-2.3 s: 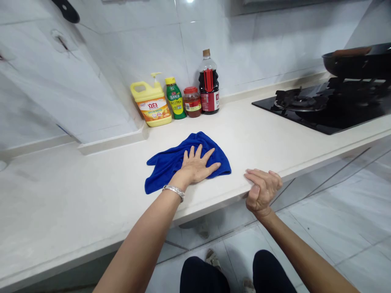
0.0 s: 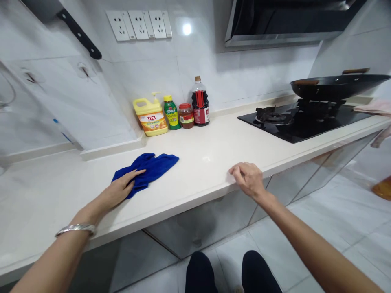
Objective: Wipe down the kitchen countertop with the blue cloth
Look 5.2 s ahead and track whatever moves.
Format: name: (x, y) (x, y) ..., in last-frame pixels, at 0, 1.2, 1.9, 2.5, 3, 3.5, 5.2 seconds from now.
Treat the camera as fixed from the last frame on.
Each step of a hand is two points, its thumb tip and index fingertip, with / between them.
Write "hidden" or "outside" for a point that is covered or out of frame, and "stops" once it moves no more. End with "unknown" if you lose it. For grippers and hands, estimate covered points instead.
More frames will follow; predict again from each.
blue cloth: (145, 171) (148, 157) (147, 161) (152, 173) (159, 174) (188, 168) outside
left hand: (136, 181)/(144, 170) (157, 154)/(152, 151) (158, 160)/(149, 155) (163, 170)/(158, 161) (184, 174)/(178, 162) (215, 168)/(207, 158) (15, 211)/(6, 216)
right hand: (235, 168)/(231, 174) (229, 151)/(228, 148) (228, 150)/(227, 148) (227, 150)/(227, 149) (226, 151)/(226, 149) (227, 150)/(226, 148) (231, 153)/(231, 152)

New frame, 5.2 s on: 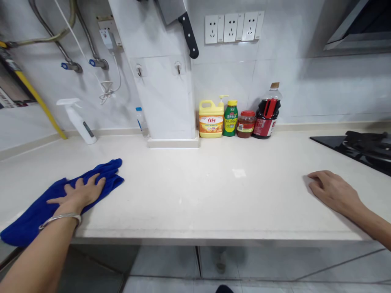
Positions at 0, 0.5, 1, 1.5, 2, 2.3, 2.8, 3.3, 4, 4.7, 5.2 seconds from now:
blue cloth: (66, 198) (82, 193) (175, 165) (239, 181) (232, 195) (194, 189) (188, 182) (208, 157) (212, 184) (244, 181) (268, 180)
left hand: (103, 173)/(96, 175) (126, 166)/(114, 168) (202, 158)/(193, 153) (278, 193)/(262, 175) (254, 207)/(257, 197) (206, 193)/(209, 188) (190, 168)/(188, 168) (191, 132)/(187, 134) (235, 191)/(230, 176) unknown

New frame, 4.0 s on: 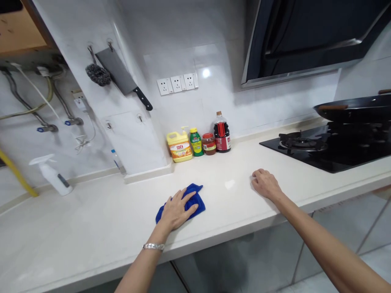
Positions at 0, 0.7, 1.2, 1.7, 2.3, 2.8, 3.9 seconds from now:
blue cloth: (183, 204) (209, 195) (226, 189) (224, 181) (222, 183) (219, 181) (244, 195)
right hand: (255, 178)/(253, 177) (254, 181)/(254, 180) (254, 179)/(253, 178) (254, 178)/(253, 176) (245, 174)/(243, 168) (215, 179)/(218, 172) (233, 199)/(234, 186)

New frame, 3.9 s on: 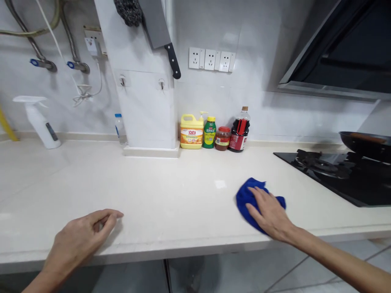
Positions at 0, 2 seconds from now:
blue cloth: (258, 203) (324, 206)
right hand: (247, 204)/(248, 191) (308, 200)/(310, 191)

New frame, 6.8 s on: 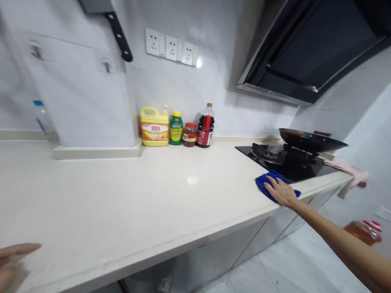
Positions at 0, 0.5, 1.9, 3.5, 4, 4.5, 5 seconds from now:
blue cloth: (229, 198) (200, 208) (170, 161) (224, 159) (181, 157) (150, 167) (145, 200)

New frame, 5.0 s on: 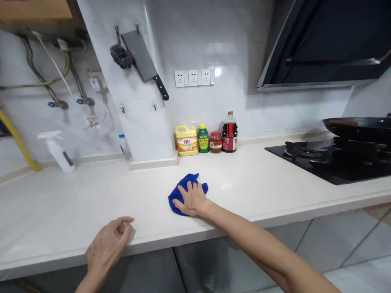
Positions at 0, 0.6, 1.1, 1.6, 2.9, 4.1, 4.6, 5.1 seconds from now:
blue cloth: (187, 195) (190, 195) (184, 203) (165, 212) (132, 223) (38, 231) (103, 189) (142, 181)
left hand: (124, 225)/(130, 222) (207, 192)/(200, 184) (194, 212)/(192, 210) (174, 215)/(175, 200) (140, 229)/(144, 217) (66, 213)/(54, 215) (121, 181)/(113, 180) (156, 175)/(151, 173)
right hand: (173, 201)/(180, 188) (226, 193)/(220, 191) (228, 189)/(222, 189) (227, 190)/(222, 189) (230, 192)/(226, 191) (228, 193)/(225, 191) stops

